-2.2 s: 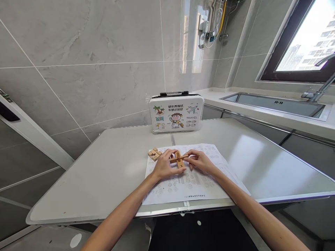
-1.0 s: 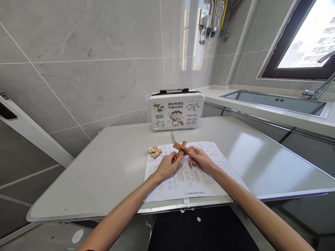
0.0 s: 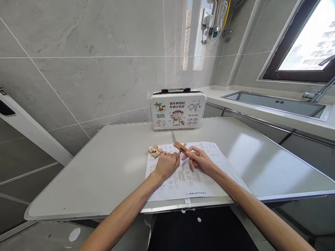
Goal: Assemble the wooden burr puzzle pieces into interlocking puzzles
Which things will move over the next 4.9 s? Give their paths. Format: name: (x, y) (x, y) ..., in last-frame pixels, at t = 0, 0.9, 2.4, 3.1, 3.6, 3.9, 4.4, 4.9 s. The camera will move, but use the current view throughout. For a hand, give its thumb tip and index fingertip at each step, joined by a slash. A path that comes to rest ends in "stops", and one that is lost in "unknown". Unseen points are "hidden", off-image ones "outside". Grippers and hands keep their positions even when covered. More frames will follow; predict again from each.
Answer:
flat wooden slat with closed oval slot: (181, 149) (176, 144) (193, 152) (193, 150) (192, 148) (194, 148) (196, 147) (202, 140)
flat wooden slat with C-shaped notch: (182, 149) (183, 150) (195, 147) stops
flat wooden slat with wide hooked notch: (181, 151) (176, 147) (187, 154) (188, 154) (188, 152) (189, 151) (190, 151) (182, 146)
left hand: (178, 157)/(176, 159) (175, 148)/(177, 158) (184, 154)/(178, 165) (185, 154)/(180, 165) (184, 153)/(181, 164) (184, 153)/(182, 164) (184, 153)/(182, 164) (176, 148)/(175, 160)
right hand: (187, 152)/(188, 155) (187, 150)/(190, 155) (188, 147)/(186, 150) (189, 145)/(187, 149) (194, 141)/(186, 148) (195, 142)/(190, 146) (196, 140)/(189, 146) (201, 136)/(195, 141)

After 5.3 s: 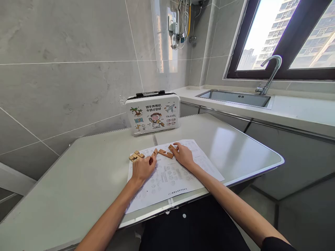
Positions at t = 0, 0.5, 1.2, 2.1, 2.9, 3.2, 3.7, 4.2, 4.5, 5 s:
flat wooden slat with closed oval slot: (172, 149) (170, 149) (166, 159) (157, 155) (155, 152) stops
flat wooden slat with C-shaped notch: (165, 153) (165, 153) (160, 158) hidden (150, 152) stops
flat wooden slat with wide hooked notch: (154, 154) (155, 155) (152, 159) hidden (146, 156) (145, 157) stops
left hand: (155, 158)/(152, 167) (156, 159)/(151, 166) (148, 155)/(146, 153) (160, 163)/(161, 156) (162, 165)/(165, 164) (158, 162)/(161, 161) (141, 152)/(141, 148) (143, 169)/(142, 149) (143, 168)/(141, 150) (143, 163)/(141, 152)
right hand: (171, 148)/(172, 146) (173, 149)/(173, 148) (166, 157)/(165, 156) (166, 160)/(160, 159) (168, 159)/(163, 160) (169, 157)/(165, 159) (169, 153)/(165, 154) stops

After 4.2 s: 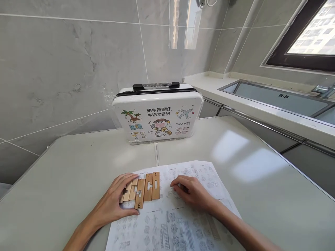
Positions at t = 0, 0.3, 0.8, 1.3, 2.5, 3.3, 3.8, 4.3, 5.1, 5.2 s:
pale square notched wooden stick: (133, 190) (133, 189) (135, 188) (135, 189) (175, 192) (175, 188) (175, 187) (178, 186) (181, 182) (180, 183)
pale square notched wooden stick: (127, 192) (128, 191) (129, 190) (129, 190) (185, 189) (191, 178) (188, 183) (190, 181) (188, 187) (187, 189)
square notched wooden stick with numbered end: (122, 197) (122, 195) (124, 193) (124, 194) (192, 186) (196, 181) (194, 187) (197, 187) (193, 187) (191, 190)
left hand: (138, 210)/(138, 176) (137, 207)/(137, 177) (139, 198)/(137, 178) (141, 198)/(135, 181) (186, 202)/(176, 177) (187, 195)/(175, 174) (185, 192)/(173, 171) (181, 189)/(178, 171) (182, 192)/(174, 173) (187, 198)/(175, 175)
right hand: (177, 187)/(171, 188) (176, 187)/(170, 188) (177, 186)/(171, 188) (178, 186)/(173, 188) (184, 178)/(175, 181) (189, 172)/(184, 172) (191, 170)/(177, 173) (191, 168)/(175, 169) (188, 172)/(180, 182) (186, 175)/(181, 184)

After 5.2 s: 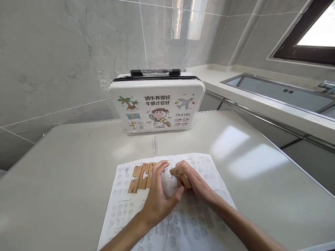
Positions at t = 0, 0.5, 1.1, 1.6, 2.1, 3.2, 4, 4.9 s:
pale square notched wooden stick: (175, 172) (178, 180) (176, 180) (174, 176) (175, 177) (176, 177) (171, 174) (170, 176)
pale square notched wooden stick: (181, 177) (185, 178) (189, 178) (182, 180) (179, 173) (175, 182) (179, 169) (177, 173)
square notched wooden stick with numbered end: (185, 178) (191, 180) (197, 182) (190, 182) (186, 181) (194, 191) (185, 194) (193, 166)
left hand: (182, 188)/(170, 164) (184, 193)/(175, 169) (185, 190)/(177, 168) (182, 188)/(173, 166) (184, 190)/(175, 168) (184, 189)/(175, 165) (175, 178)/(180, 178) (171, 173)/(175, 178)
right hand: (182, 164)/(176, 174) (181, 164)/(176, 171) (186, 171)/(184, 178) (180, 166)/(183, 176) (181, 167)/(183, 171) (178, 177)/(183, 180) (174, 180)/(177, 184) (193, 156)/(189, 163)

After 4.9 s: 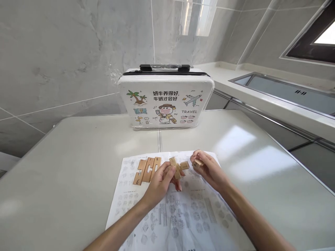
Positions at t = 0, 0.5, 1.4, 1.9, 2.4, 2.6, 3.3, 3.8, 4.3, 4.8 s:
pale square notched wooden stick: (175, 169) (175, 168) (179, 178) (178, 183) (181, 178) (181, 179) (182, 181) (184, 183) (184, 169) (200, 147)
pale square notched wooden stick: (182, 167) (180, 168) (181, 172) (179, 176) (177, 172) (178, 174) (179, 177) (179, 183) (181, 169) (198, 147)
square notched wooden stick with numbered end: (198, 162) (189, 152) (179, 169) (177, 173) (177, 175) (179, 176) (180, 181) (183, 184) (183, 170) (201, 148)
left hand: (176, 166)/(180, 172) (176, 167)/(177, 161) (175, 167)/(183, 162) (175, 168)/(187, 167) (191, 187)/(183, 165) (191, 189)/(184, 164) (190, 194)/(186, 165) (189, 198)/(189, 169) (186, 187)/(180, 161) (161, 178)/(159, 157)
right hand: (198, 151)/(194, 159) (195, 153)/(188, 149) (185, 169)/(183, 174) unknown

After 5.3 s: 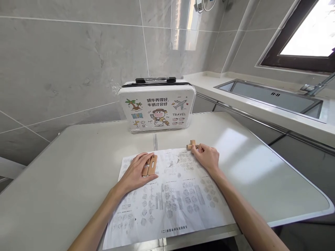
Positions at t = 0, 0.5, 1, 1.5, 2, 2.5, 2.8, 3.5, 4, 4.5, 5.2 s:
flat wooden slat with closed oval slot: (153, 165) (153, 165) (152, 168) (172, 151) (170, 155) (171, 158) (171, 160) (171, 161) (171, 162) (169, 163) (167, 166)
flat wooden slat with C-shaped notch: (147, 167) (147, 167) (145, 167) (158, 164) (162, 163) (163, 165) stops
left hand: (156, 175)/(154, 154) (146, 170)/(139, 161) (141, 172)/(134, 178) (155, 162)/(155, 172) (157, 161)/(158, 170) (158, 162)/(160, 170) (159, 163)/(160, 170) (159, 164)/(162, 171) stops
right hand: (194, 146)/(203, 155) (194, 148)/(203, 157) (149, 179)/(147, 160) (174, 153)/(170, 148) (174, 164)/(168, 148) (174, 169)/(168, 150) (174, 172)/(168, 151) (175, 175)/(168, 153) (173, 176)/(168, 153) (171, 178)/(166, 155) (168, 181)/(164, 156)

